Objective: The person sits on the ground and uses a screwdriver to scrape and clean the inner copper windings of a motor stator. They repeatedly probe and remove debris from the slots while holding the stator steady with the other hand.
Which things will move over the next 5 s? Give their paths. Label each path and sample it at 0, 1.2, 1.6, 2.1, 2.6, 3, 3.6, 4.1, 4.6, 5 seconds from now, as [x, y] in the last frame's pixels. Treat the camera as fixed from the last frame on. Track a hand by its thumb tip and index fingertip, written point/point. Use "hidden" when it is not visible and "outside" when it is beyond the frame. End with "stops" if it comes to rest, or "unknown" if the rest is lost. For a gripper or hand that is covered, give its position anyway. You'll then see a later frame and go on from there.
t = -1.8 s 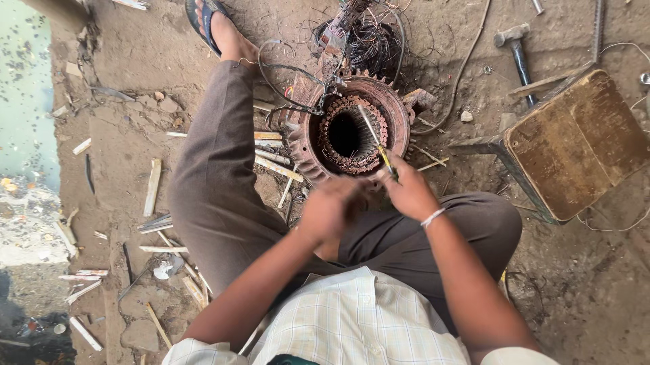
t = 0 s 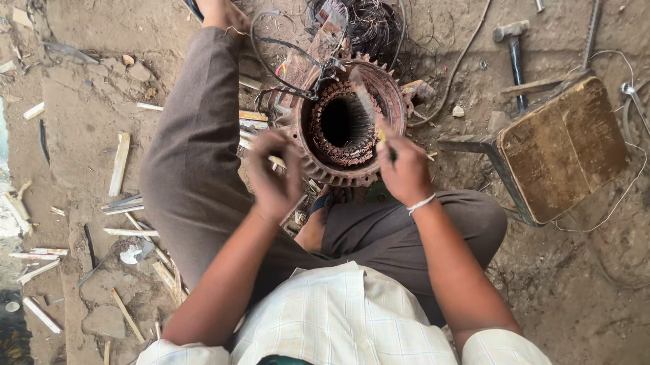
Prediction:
green-handled screwdriver with yellow tape: [379, 132] [381, 141] [412, 115] [434, 96] [390, 85] [379, 86] [398, 92] [388, 94] [434, 112] [432, 112]
left hand: [297, 157]/[290, 149] [264, 130]/[249, 121] [279, 128]/[270, 124] [365, 121]/[360, 115] [361, 97]/[363, 103] [357, 98]/[360, 103] [363, 109]/[354, 112] [358, 108]/[352, 111] [363, 95]/[364, 102] [361, 101]/[361, 105]
right hand: [384, 147]/[381, 123] [386, 154]/[377, 130] [425, 151]/[426, 123] [498, 73]/[489, 72] [452, 85]/[419, 94] [418, 67]/[409, 95] [444, 70]/[427, 99] [435, 76]/[419, 104] [493, 97]/[470, 118] [489, 96]/[466, 119]

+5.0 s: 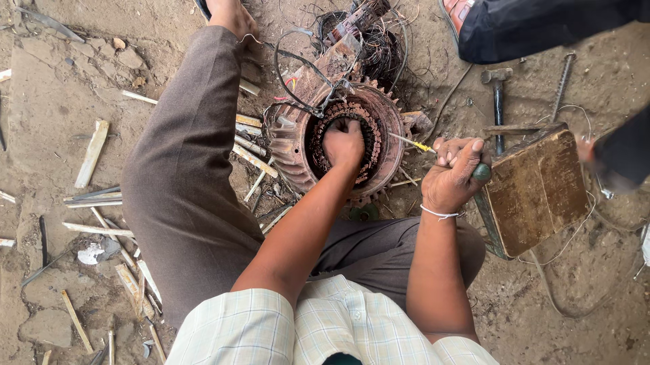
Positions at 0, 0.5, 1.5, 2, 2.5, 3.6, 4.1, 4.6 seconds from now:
green-handled screwdriver with yellow tape: [427, 148] [419, 147] [403, 135] [405, 111] [388, 113] [411, 117] [397, 117] [400, 118]
left hand: [355, 123]/[353, 126] [354, 117]/[352, 123] [363, 130]/[345, 132] [356, 179]/[357, 166] [359, 194]/[360, 169] [307, 138]/[299, 122] stops
right hand: [480, 142]/[456, 158] [471, 142]/[448, 159] [457, 129]/[434, 147] [473, 79]/[451, 105] [445, 73]/[433, 101] [474, 100]/[453, 123] [450, 97]/[434, 118] [455, 97]/[440, 119]

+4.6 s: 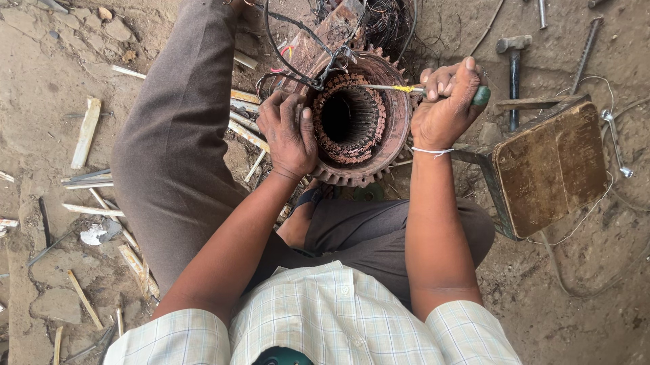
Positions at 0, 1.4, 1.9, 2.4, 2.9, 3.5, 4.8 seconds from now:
green-handled screwdriver with yellow tape: [409, 89] [408, 76] [413, 73] [392, 61] [399, 50] [413, 46] [408, 76]
right hand: [472, 64]/[453, 90] [476, 24]/[454, 46] [490, 17]/[464, 44] outside/[429, 1] outside outside/[462, 16] [498, 32]/[461, 63]

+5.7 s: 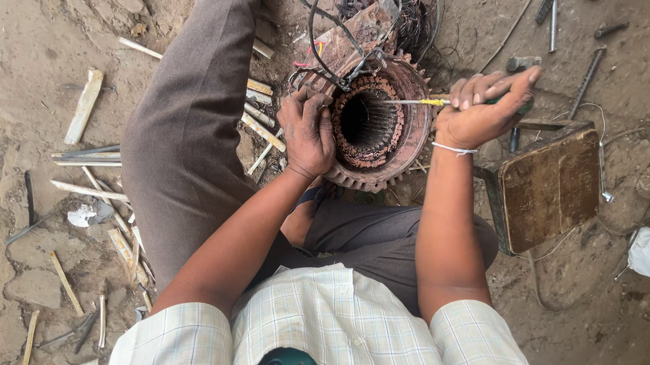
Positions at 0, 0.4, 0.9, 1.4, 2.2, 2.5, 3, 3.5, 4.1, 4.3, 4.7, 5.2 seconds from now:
green-handled screwdriver with yellow tape: [439, 102] [440, 99] [491, 112] [525, 108] [438, 82] [456, 76] [439, 71] [416, 73] [409, 83] [399, 80] [396, 78] [393, 78]
left hand: [325, 111]/[326, 98] [325, 108]/[326, 96] [317, 101]/[313, 75] [323, 117]/[322, 104] [370, 80]/[364, 82] [357, 66]/[358, 78] [363, 74]/[364, 78] [363, 68]/[359, 77] [360, 79]/[355, 97] [358, 80]/[358, 99] [359, 80]/[360, 100] [368, 105]/[356, 98]
right hand: [538, 80]/[496, 100] [538, 78]/[491, 99] [593, 79]/[551, 94] [647, 70]/[591, 95] [483, 63]/[504, 62] [528, 64]/[500, 67] [496, 58]/[473, 62] [445, 68]/[441, 73] [439, 77]/[433, 83] [422, 70]/[414, 78] [417, 75]/[410, 81] [413, 73]/[406, 76]

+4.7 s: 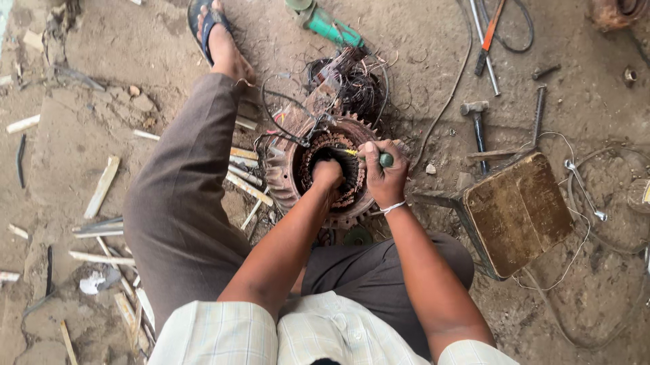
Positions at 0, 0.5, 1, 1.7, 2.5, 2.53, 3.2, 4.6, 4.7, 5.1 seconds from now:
green-handled screwdriver with yellow tape: [354, 152] [351, 153] [353, 153] [383, 154] [373, 161] [370, 161] [353, 167] [355, 148] [354, 139] [381, 153]
left hand: [335, 153]/[339, 168] [346, 171]/[336, 167] [338, 152]/[341, 168] [340, 173]/[338, 162] [294, 155]/[284, 146] stops
right hand: [370, 148]/[367, 153] [364, 148]/[362, 151] [362, 151]/[360, 153] [422, 147]/[414, 156] [405, 160]/[402, 167] [402, 161]/[399, 167] [373, 182]/[371, 180] [384, 141]/[375, 149] [384, 119]/[379, 132] [414, 143]/[405, 153]

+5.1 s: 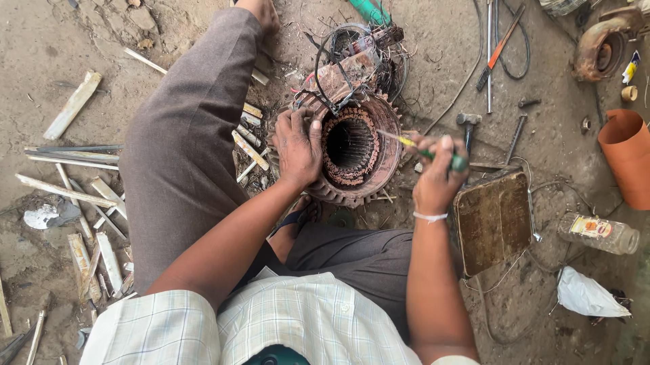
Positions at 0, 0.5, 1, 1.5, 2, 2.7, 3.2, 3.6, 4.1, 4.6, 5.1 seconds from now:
green-handled screwdriver with yellow tape: [409, 143] [399, 140] [402, 138] [413, 103] [415, 117] [414, 114] [389, 126] [398, 134] [389, 133] [362, 150] [374, 123]
right hand: [445, 141]/[433, 148] [441, 148]/[424, 155] [449, 138]/[435, 150] [462, 65]/[450, 83] [473, 96]/[458, 108] [466, 87]/[452, 100] [436, 113]/[421, 123] [440, 133]/[430, 142] [425, 133]/[417, 141] [342, 177]/[356, 181] [383, 115]/[384, 119]

